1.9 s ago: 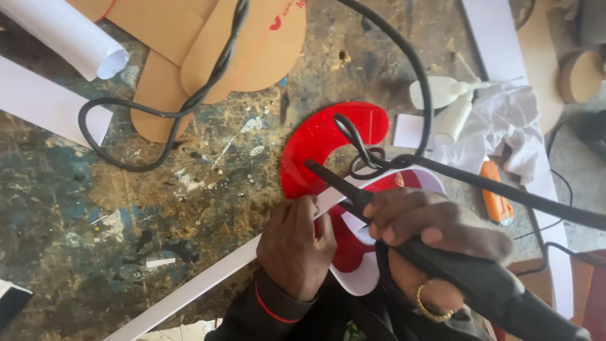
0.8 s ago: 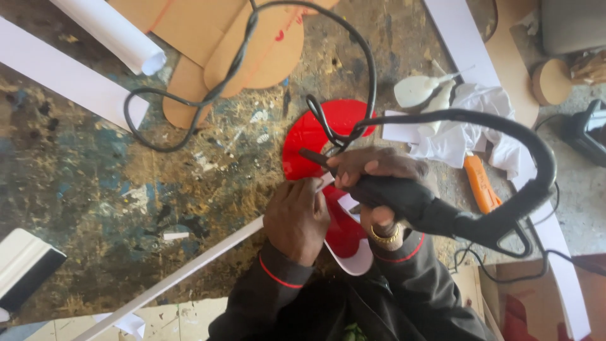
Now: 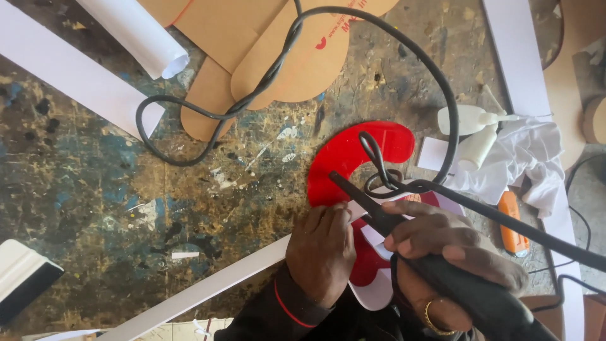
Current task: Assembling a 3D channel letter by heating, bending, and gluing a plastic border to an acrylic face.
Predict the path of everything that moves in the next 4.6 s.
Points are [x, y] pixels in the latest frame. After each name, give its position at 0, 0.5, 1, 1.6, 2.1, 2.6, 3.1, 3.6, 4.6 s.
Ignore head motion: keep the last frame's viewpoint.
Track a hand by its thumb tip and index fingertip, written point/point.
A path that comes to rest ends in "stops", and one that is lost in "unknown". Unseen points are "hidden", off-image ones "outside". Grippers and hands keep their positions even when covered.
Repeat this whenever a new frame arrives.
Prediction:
black corded heating tongs: [445, 270] [449, 275] [463, 284] [469, 282] [460, 273] [465, 274] [467, 272] [455, 268] [449, 262]
left hand: [343, 215]/[348, 220] [342, 214]/[348, 215] [335, 221]/[346, 218] [337, 218]/[347, 214] [338, 218]/[348, 211] [338, 217]/[347, 211] [338, 219]/[347, 209] [344, 212]/[351, 213] [344, 217]/[351, 203]
right hand: [458, 320]/[452, 253] [453, 312]/[454, 251] [466, 316]/[470, 255] [478, 316]/[477, 254] [477, 312]/[477, 251] [480, 314]/[476, 248] [478, 311]/[477, 248] [466, 309]/[465, 233] [458, 303]/[466, 246]

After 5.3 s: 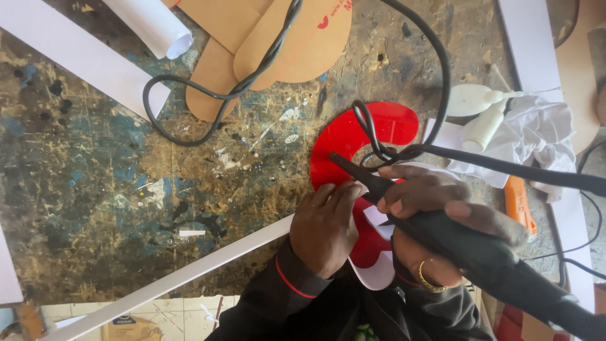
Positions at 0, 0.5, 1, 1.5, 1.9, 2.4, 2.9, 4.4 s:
black corded heating tongs: [440, 232] [448, 235] [447, 239] [457, 246] [456, 254] [461, 251] [459, 244] [507, 249]
long white plastic strip: [265, 235] [265, 236] [263, 236] [262, 237] [262, 241] [255, 245] [257, 241] [237, 245]
left hand: [338, 205]/[361, 189] [339, 206]/[360, 188] [339, 205]/[358, 187] [342, 200]/[356, 188] [338, 201]/[357, 191] [337, 199]/[347, 197] [340, 196]/[352, 194] [339, 197]/[348, 186]
right hand: [449, 276]/[458, 211] [446, 272]/[451, 207] [446, 277]/[455, 209] [431, 273]/[456, 205] [442, 274]/[466, 218] [443, 264]/[479, 207] [448, 262]/[489, 203] [512, 311]/[517, 238]

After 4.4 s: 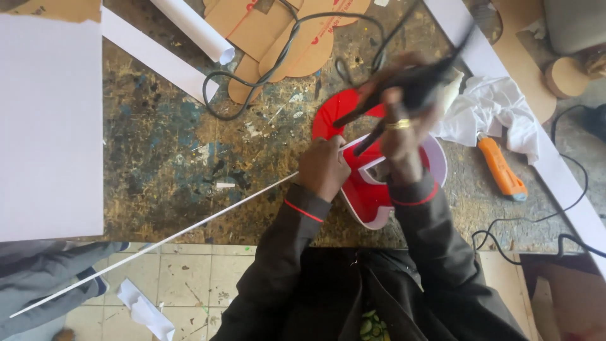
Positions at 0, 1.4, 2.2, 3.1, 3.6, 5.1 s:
black corded heating tongs: [407, 93] [378, 14] stops
red acrylic letter with white walls: [360, 169] [369, 168] [415, 180] [415, 176] [415, 172] [414, 170]
long white plastic strip: [256, 195] [222, 216] [284, 200] [300, 185] [307, 184] [310, 175]
left hand: [335, 155]/[342, 148] [298, 181]/[321, 170] [338, 200]/[365, 196] [365, 194]/[368, 189] [375, 193]/[375, 188] [382, 192]/[376, 191]
right hand: [391, 91]/[397, 67] [446, 180]/[450, 147] [469, 141]/[457, 121] [461, 139]/[454, 128] [459, 135]/[452, 125] [472, 143]/[448, 119]

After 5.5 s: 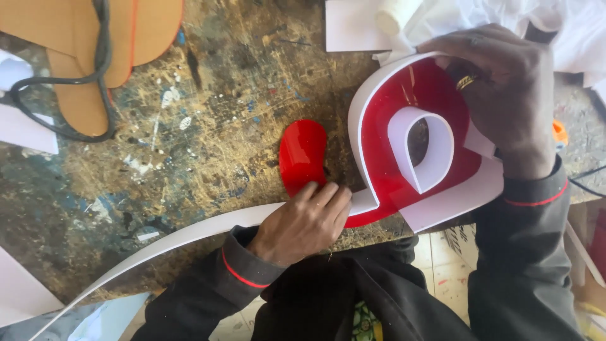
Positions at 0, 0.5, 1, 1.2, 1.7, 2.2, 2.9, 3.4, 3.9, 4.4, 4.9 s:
red acrylic letter with white walls: [388, 161] [383, 155] [383, 137] stops
long white plastic strip: [232, 220] [222, 221] [218, 219] [219, 217] [216, 228] [213, 227] [214, 228] [217, 228] [217, 228] [218, 235] [219, 232]
translucent glue bottle with needle tip: outside outside [414, 63] [470, 232] [437, 266] [428, 262] [420, 254] [425, 254] [432, 261] [584, 72] [587, 10]
left hand: [341, 203]/[337, 201] [337, 200]/[338, 192] [316, 200]/[339, 183] [312, 201]/[334, 186] [313, 196]/[333, 186] [313, 191]/[332, 181] [316, 194]/[330, 189] [317, 197]/[331, 190] [315, 196]/[330, 190] [324, 200]/[336, 199] [327, 197]/[335, 198]
right hand: [466, 59]/[431, 44] [466, 34]/[456, 34] [376, 64]/[416, 46] [443, 231]/[462, 194] [414, 257]/[427, 244] [409, 255]/[423, 241] [401, 249]/[416, 235] [410, 250]/[425, 238] [418, 261]/[434, 248] [546, 84]/[605, 57] [531, 29]/outside

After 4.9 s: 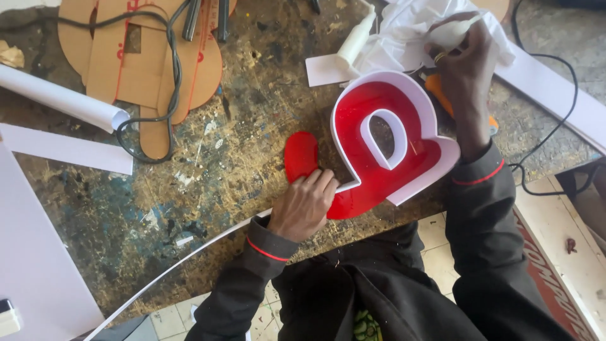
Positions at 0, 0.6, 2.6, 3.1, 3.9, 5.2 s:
long white plastic strip: [241, 224] [245, 230] [251, 210] [253, 201] [253, 213] [256, 208]
translucent glue bottle with needle tip: [449, 35] [440, 63] stops
white spray bottle with long nozzle: [355, 42] [355, 42] [404, 218] [390, 215] [390, 213] [391, 210]
left hand: [325, 192]/[331, 190] [320, 199]/[329, 189] [323, 168]/[323, 180] [323, 164]/[321, 168] [333, 166]/[327, 175] [337, 173]/[329, 175]
right hand: [427, 52]/[440, 28] [399, 178]/[412, 149] [380, 212]/[383, 213] [384, 203]/[372, 212] [366, 196]/[373, 202] [370, 197]/[379, 205]

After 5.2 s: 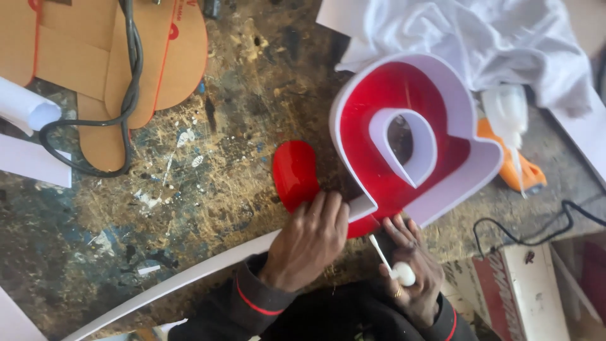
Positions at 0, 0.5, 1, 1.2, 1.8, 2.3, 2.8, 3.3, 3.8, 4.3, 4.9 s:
long white plastic strip: [241, 252] [230, 257] [230, 261] [231, 261] [230, 263] [229, 257] [231, 258] [238, 262] [239, 252] stops
white spray bottle with long nozzle: [402, 274] [414, 288] [412, 281] [411, 278] [431, 280] [485, 232] [485, 220] stops
left hand: [345, 215]/[336, 218] [329, 208]/[335, 206] [323, 208]/[335, 206] [325, 208]/[335, 206] [325, 209]/[335, 208] [320, 212]/[335, 203] [321, 211]/[333, 205] [342, 207]/[336, 214] [334, 209]/[337, 207] [320, 230]/[331, 205] [321, 226]/[329, 205]
right hand: [385, 262]/[390, 265] [408, 288]/[405, 296] [419, 288]/[401, 292] [418, 285]/[404, 290] [451, 297]/[408, 270] [472, 219]/[487, 215] [441, 213]/[487, 202] [387, 261]/[391, 242] [364, 192]/[367, 191] [398, 216]/[362, 195] [394, 206]/[356, 186]

